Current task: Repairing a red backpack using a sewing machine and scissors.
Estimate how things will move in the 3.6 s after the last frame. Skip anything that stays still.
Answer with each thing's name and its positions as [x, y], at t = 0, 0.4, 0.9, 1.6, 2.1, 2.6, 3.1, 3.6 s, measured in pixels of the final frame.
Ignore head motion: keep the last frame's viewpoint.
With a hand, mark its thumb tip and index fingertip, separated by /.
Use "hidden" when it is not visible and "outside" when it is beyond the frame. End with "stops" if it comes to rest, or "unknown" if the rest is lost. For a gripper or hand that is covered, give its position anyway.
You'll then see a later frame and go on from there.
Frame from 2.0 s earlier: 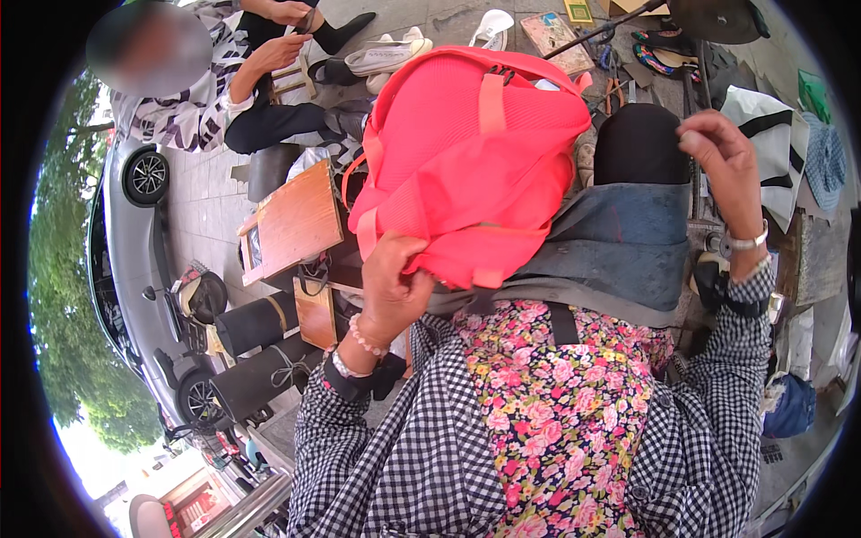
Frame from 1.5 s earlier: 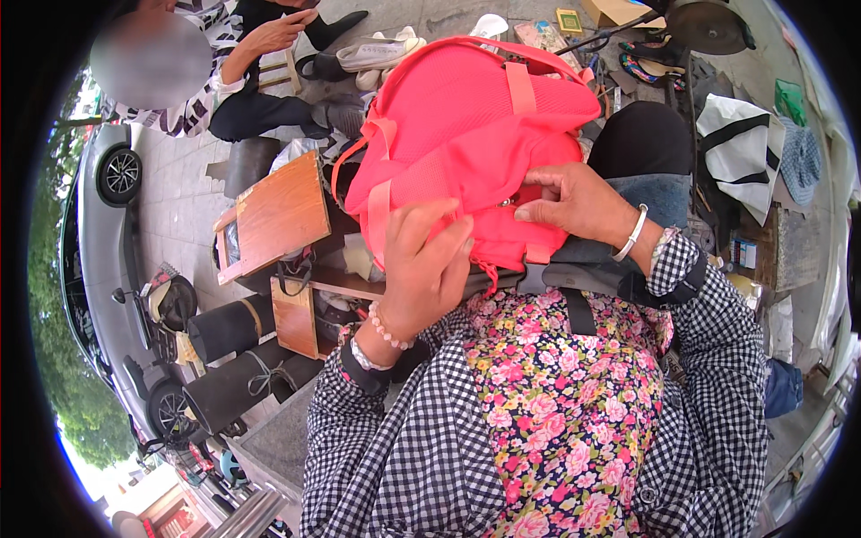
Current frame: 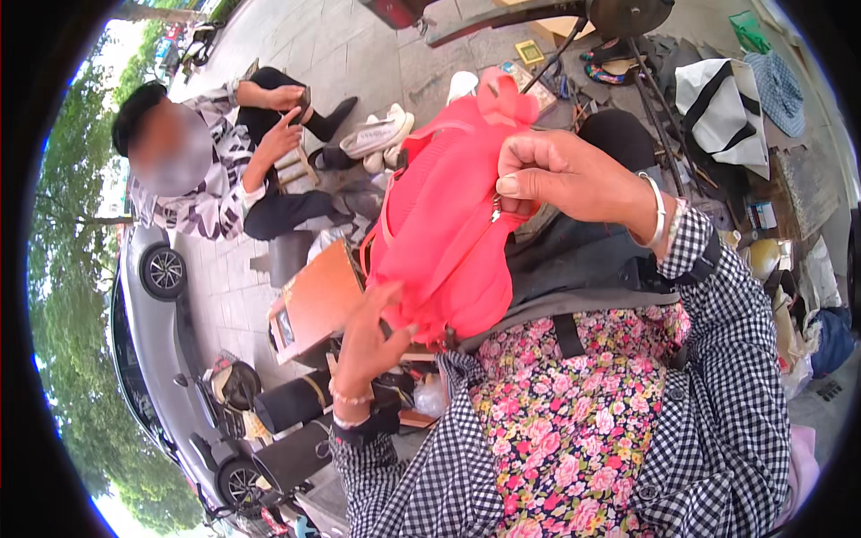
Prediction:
red backpack: [447, 215] [457, 217] [453, 202] [417, 218] [339, 221] [308, 236] [478, 213] [476, 214]
left hand: [396, 315]/[389, 295] [474, 232]/[470, 238] [470, 197]/[455, 216] [397, 257]/[392, 267] [246, 189]/[251, 187] [237, 315]/[227, 295] [445, 290]/[438, 280] [464, 306]/[457, 293]
right hand: [505, 178]/[515, 183] [531, 198]/[541, 204] [512, 183]/[529, 182] [476, 138]/[493, 139] [436, 161]/[437, 152] [367, 91]/[372, 95] [521, 122]/[522, 115] [511, 190]/[507, 176]

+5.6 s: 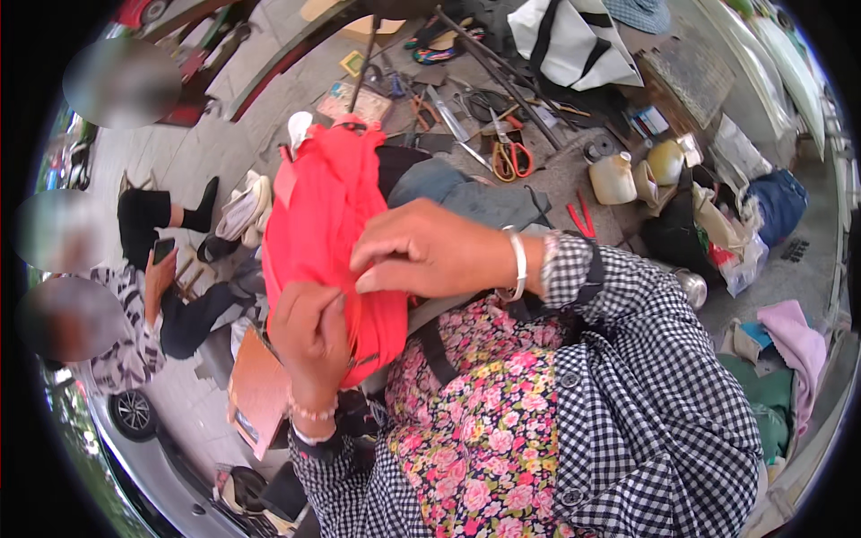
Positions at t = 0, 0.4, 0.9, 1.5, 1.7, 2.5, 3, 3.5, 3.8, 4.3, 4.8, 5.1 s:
red backpack: [330, 229] [296, 262] [272, 301] [277, 314] [281, 298] [281, 313] [281, 313] [280, 315] [279, 320] [309, 273] [310, 272] [302, 289]
scissors with yellow and orange handles: [506, 148] [504, 148] [508, 145] [467, 185] [371, 271] [379, 261] [359, 308] [313, 359] [309, 365] [531, 134] [493, 151] [447, 189]
left hand: [338, 295]/[342, 291] [300, 338]/[295, 334] [284, 355]/[281, 350] [283, 311]/[283, 310] [285, 287]/[287, 287] [255, 325]/[248, 314] [308, 331]/[306, 330] [289, 326]/[293, 325] [289, 319]/[295, 321] [350, 376]/[315, 353] [340, 402]/[324, 395] [337, 389]/[319, 378]
right hand: [377, 278]/[381, 264] [508, 178]/[517, 148] [514, 170]/[517, 140] [469, 194]/[443, 140] [429, 274]/[386, 222] [438, 270]/[402, 206] [447, 291]/[394, 240] [410, 293]/[366, 264] [413, 290]/[359, 265] [522, 133]/[527, 123] [514, 159]/[507, 146] [446, 165]/[448, 154]

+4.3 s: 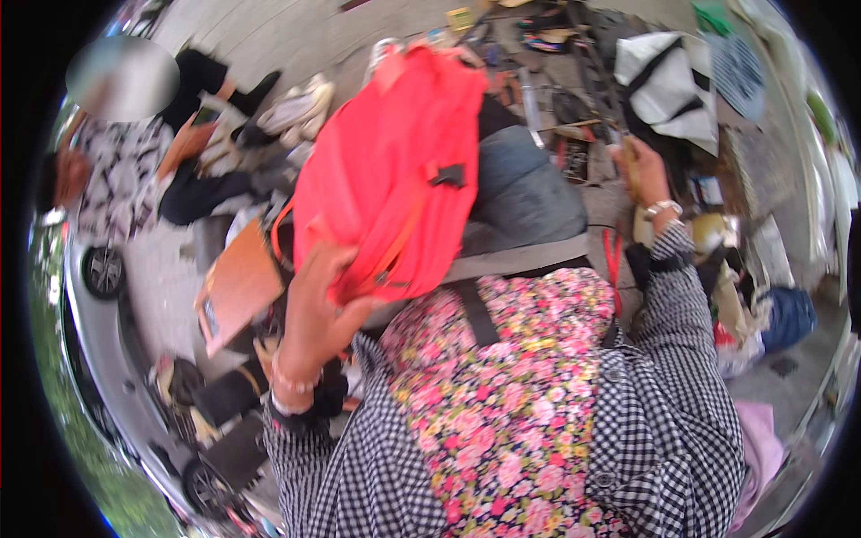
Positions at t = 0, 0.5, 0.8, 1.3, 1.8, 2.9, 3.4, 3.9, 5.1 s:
red backpack: [390, 175] [380, 177] [370, 190] [366, 173] [373, 188] [349, 198] [306, 201] [398, 155] [306, 149]
scissors with yellow and orange handles: [628, 155] [575, 152] [567, 158] stops
left hand: [374, 302]/[350, 263] [349, 326]/[335, 312] [352, 311]/[337, 292] [362, 302]/[345, 273] [343, 304]/[331, 286] [316, 301]/[308, 303] [277, 267]/[272, 278] [330, 205]/[309, 197] [242, 170]/[235, 154]
right hand: [610, 150]/[615, 144] [580, 170]/[579, 156] [540, 144]/[544, 135] [384, 294]/[377, 271] [422, 202]/[427, 187] [414, 128]/[401, 113] [419, 112]/[404, 102] [526, 56]/[519, 54] [364, 95]/[343, 84]

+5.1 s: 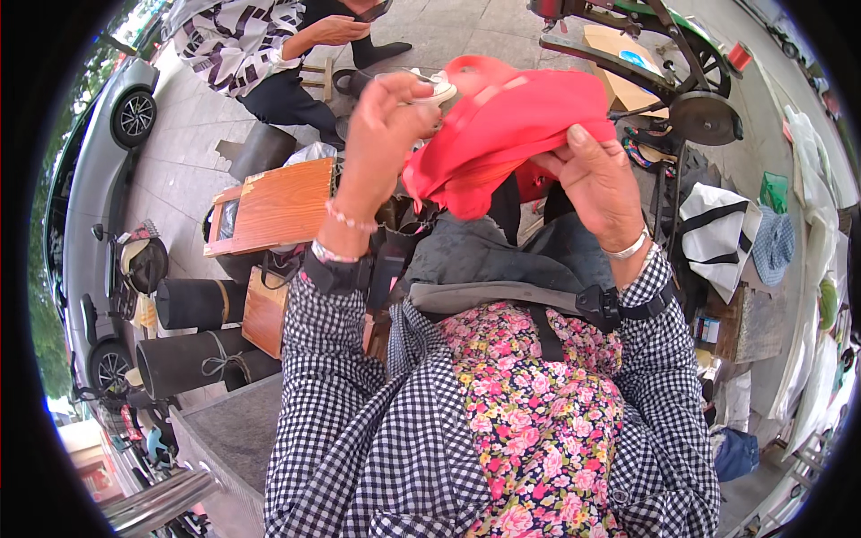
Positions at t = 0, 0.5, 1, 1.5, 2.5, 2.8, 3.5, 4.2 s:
red backpack: [509, 132] [529, 104] [478, 146] [481, 141] [462, 158] [443, 156] [387, 161] [389, 162]
left hand: [428, 105]/[420, 88] [430, 102]/[432, 87] [445, 151]/[451, 139] [449, 136]/[462, 138] [407, 155]/[421, 146] [363, 158]/[386, 143] [261, 173]/[284, 151] [288, 143]/[309, 134]
right hand: [576, 129]/[563, 110] [612, 107]/[609, 90] [546, 106]/[543, 86] [508, 154]/[506, 162] [528, 130]/[515, 142] [495, 134]/[493, 145] [483, 119]/[482, 111] [479, 114]/[474, 102]

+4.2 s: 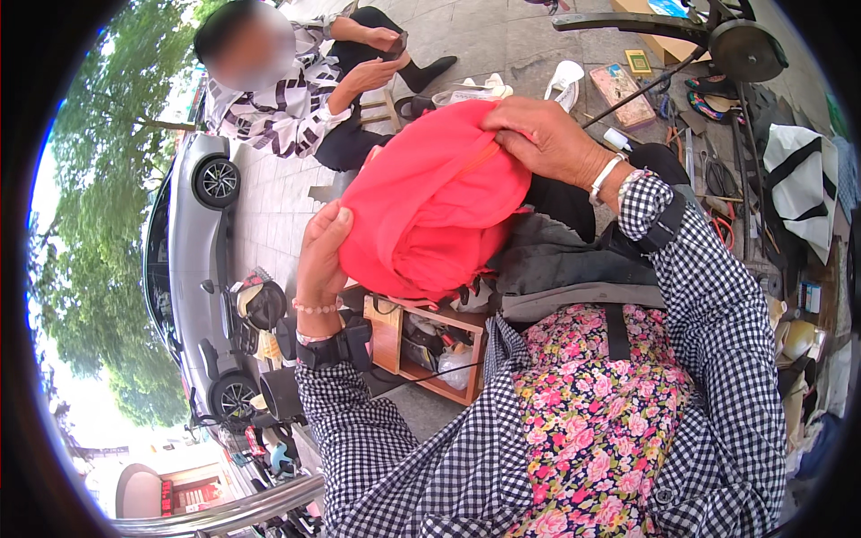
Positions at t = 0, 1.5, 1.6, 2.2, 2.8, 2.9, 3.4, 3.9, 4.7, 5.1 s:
red backpack: [435, 202] [485, 226] [484, 225] [339, 191] [509, 154] [568, 183] [576, 200] [582, 192] [560, 191] [559, 196]
left hand: [345, 209]/[363, 194] [443, 192]/[460, 194] [441, 195]/[460, 196] [251, 171]/[275, 153] [405, 255]/[411, 236] [474, 267]/[482, 254] [507, 261]/[477, 224] [503, 179]/[524, 160] [520, 165]/[533, 155] [536, 209]/[543, 143]
right hand: [504, 132]/[494, 122] [512, 200]/[517, 207] [513, 203]/[517, 210] [476, 253]/[470, 211] [675, 118]/[668, 104] [702, 164]/[701, 154] [693, 222]/[693, 202] [686, 244]/[682, 227] [646, 202]/[632, 110] [588, 210]/[569, 175]

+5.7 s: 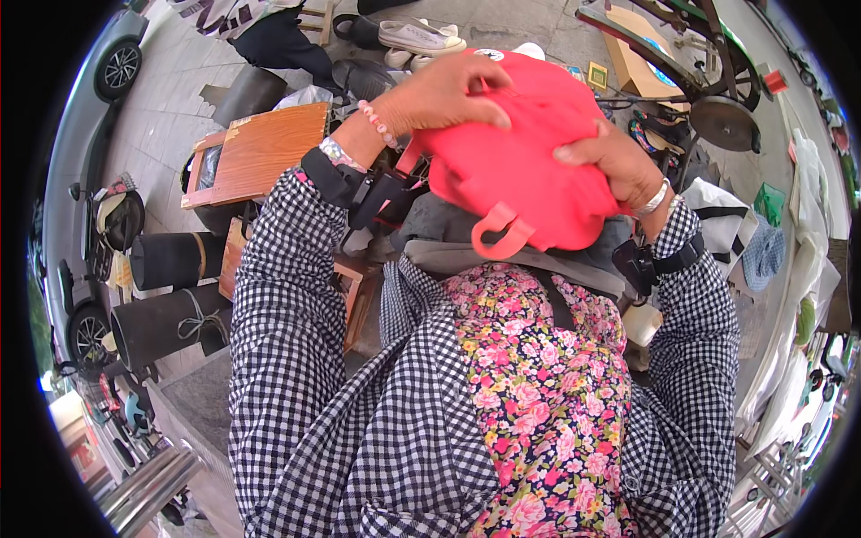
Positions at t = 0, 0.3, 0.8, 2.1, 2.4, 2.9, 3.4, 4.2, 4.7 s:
red backpack: [518, 155] [539, 130] [533, 134] [300, 67] [296, 77] [346, 79] stops
dark-framed eyeglasses: hidden hidden hidden hidden hidden hidden hidden [642, 196] [601, 164]
left hand: [500, 112]/[495, 79] [459, 119]/[441, 104] [476, 176]/[487, 148] [228, 84]/[225, 78] [217, 120]/[216, 121] [256, 32]/[259, 24] unknown
right hand: [561, 153]/[547, 128] [590, 118]/[571, 103] [600, 109]/[591, 102] [652, 307]/[651, 305] [650, 303]/[648, 301] [715, 255]/[717, 227] [756, 422]/[778, 397] [630, 209]/[618, 211] [614, 190]/[610, 189]

